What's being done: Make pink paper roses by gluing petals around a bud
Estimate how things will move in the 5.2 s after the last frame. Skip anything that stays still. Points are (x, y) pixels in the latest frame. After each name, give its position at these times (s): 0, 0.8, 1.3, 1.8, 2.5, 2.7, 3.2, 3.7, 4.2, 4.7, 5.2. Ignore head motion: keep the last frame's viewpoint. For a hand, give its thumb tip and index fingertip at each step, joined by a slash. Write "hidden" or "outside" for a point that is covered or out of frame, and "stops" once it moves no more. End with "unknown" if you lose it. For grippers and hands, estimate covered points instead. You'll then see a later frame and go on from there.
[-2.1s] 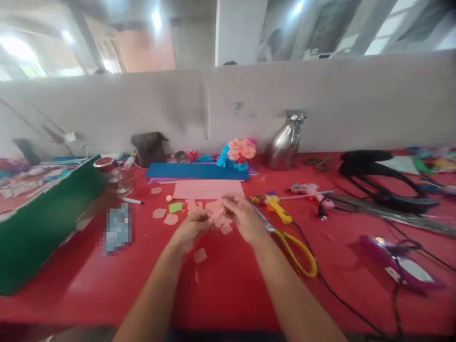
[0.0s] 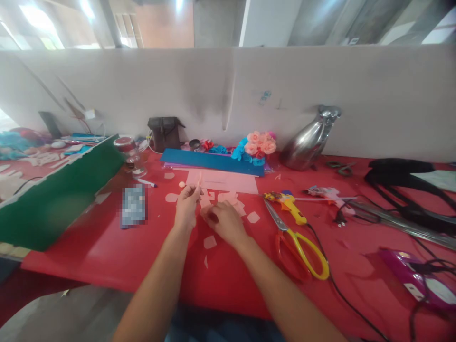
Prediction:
pink paper rose bud: (199, 184) (202, 186) (206, 190) (209, 195) (208, 194) (204, 193) (204, 192) (206, 194) (225, 205) (227, 210) (230, 214)
pink paper petal: (207, 212) (211, 212) (220, 200) (222, 200) (222, 200) (220, 198) (219, 202) hidden hidden hidden hidden
yellow hot glue gun: (288, 202) (288, 202) (288, 202) (288, 202) (288, 202) (288, 202) (288, 202) (288, 202) (291, 202) (304, 218) (267, 242)
right hand: (210, 215)/(209, 216) (211, 211)/(208, 214) (221, 201)/(219, 203) (226, 198)/(224, 198) (227, 198)/(228, 196) (224, 199)/(226, 196) (217, 206)/(222, 196) (241, 213)/(238, 214) (291, 213)/(288, 209) (299, 218)/(297, 223) (265, 257)/(263, 239)

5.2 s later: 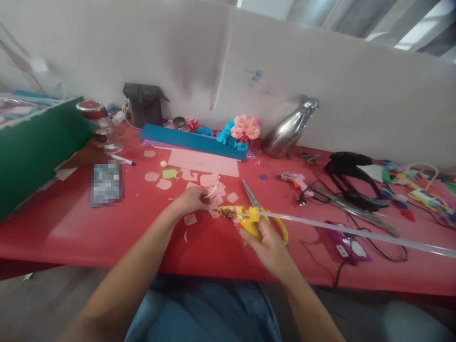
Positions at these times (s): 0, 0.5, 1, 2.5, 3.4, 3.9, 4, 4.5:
yellow hot glue gun: (244, 217) (238, 222) (238, 220) (242, 219) (237, 221) (267, 201) (275, 188) (279, 189)
left hand: (207, 208)/(208, 205) (207, 207)/(205, 205) (205, 210)/(205, 204) (206, 209)/(205, 205) (206, 209)/(206, 206) (206, 208)/(205, 205) (207, 206)/(204, 204) (211, 197)/(212, 197)
right hand: (242, 229)/(241, 214) (236, 233)/(237, 224) (237, 230)/(238, 221) (241, 227)/(242, 218) (237, 230)/(238, 222) (260, 207)/(261, 203) (268, 194)/(269, 195) (224, 193)/(216, 189)

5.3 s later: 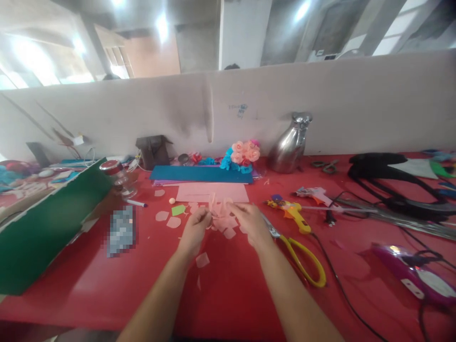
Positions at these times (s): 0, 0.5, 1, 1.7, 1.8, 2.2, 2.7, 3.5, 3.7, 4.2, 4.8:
pink paper rose bud: (214, 206) (223, 210) (222, 212) (221, 209) (220, 209) (219, 208) (219, 208) (219, 207) (220, 207) (222, 207) (216, 209)
left hand: (213, 212)/(213, 219) (221, 217)/(223, 221) (223, 218)/(224, 225) (220, 216)/(219, 221) (220, 216)/(219, 221) (221, 215)/(221, 218) (221, 216)/(221, 217) (219, 217)/(221, 218) (219, 217)/(223, 218) (213, 215)/(213, 210) (213, 214)/(211, 213)
right hand: (227, 201)/(229, 214) (228, 202)/(228, 215) (226, 204)/(226, 216) (227, 203)/(224, 213) (227, 203)/(224, 212) (226, 204)/(222, 214) (226, 204)/(224, 215) (217, 212)/(218, 214) (215, 214)/(217, 215) (217, 212)/(218, 217) (214, 216)/(221, 226)

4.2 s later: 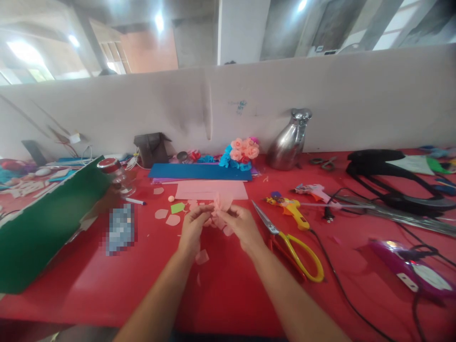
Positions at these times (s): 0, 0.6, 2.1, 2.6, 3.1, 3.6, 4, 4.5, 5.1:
right hand: (217, 210)/(218, 214) (213, 213)/(220, 223) (218, 209)/(218, 213) (217, 210)/(216, 215) (218, 211)/(215, 212) (217, 213)/(218, 211) (216, 212)/(220, 211) (216, 210)/(217, 210) (218, 211)/(221, 206)

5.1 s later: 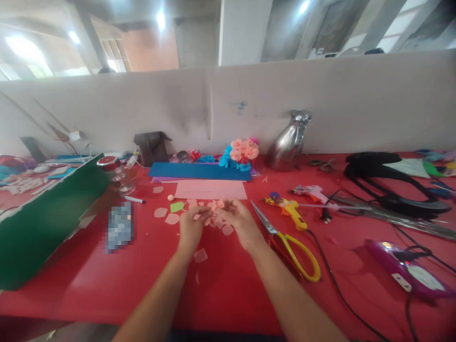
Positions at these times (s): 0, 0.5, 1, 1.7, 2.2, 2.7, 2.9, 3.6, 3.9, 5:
left hand: (211, 212)/(211, 209) (208, 211)/(212, 210) (209, 212)/(209, 210) (208, 210)/(209, 210) (205, 209)/(209, 209) (209, 213)/(211, 212) (212, 216)/(218, 217) stops
right hand: (218, 210)/(220, 205) (218, 207)/(218, 205) (221, 205)/(218, 209) (218, 212)/(218, 205) (220, 207)/(218, 209) (226, 208)/(223, 209) (221, 210)/(218, 210) (223, 212)/(222, 214) (224, 210)/(224, 214) (225, 208)/(226, 214)

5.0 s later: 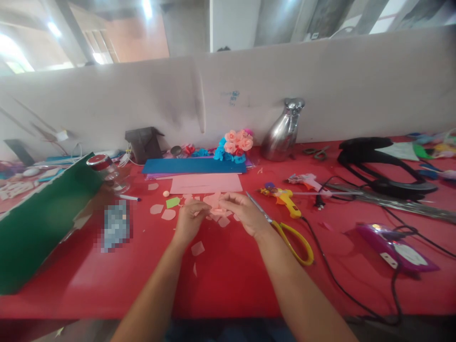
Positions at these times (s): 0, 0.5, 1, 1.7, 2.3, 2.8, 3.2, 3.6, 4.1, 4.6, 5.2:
pink paper rose bud: (215, 204) (215, 204) (215, 204) (216, 204) (210, 196) (205, 200) (201, 196) (204, 202) (201, 200) (201, 199) (199, 202)
left hand: (207, 209)/(214, 211) (207, 207)/(212, 210) (209, 208)/(213, 209) (209, 208)/(211, 209) (211, 204)/(211, 205) (210, 206)/(207, 213) (209, 203)/(206, 207) (209, 210)/(206, 212) (208, 204)/(204, 210) (209, 206)/(209, 206) (208, 210)/(207, 211)
right hand: (219, 201)/(221, 207) (219, 202)/(220, 205) (220, 202)/(222, 205) (224, 197)/(220, 195) (206, 210)/(199, 213) (203, 213)/(203, 216) (206, 208)/(204, 210) (207, 216)/(208, 211) (209, 207)/(208, 207) (209, 205)/(210, 208) (206, 212)/(205, 209)

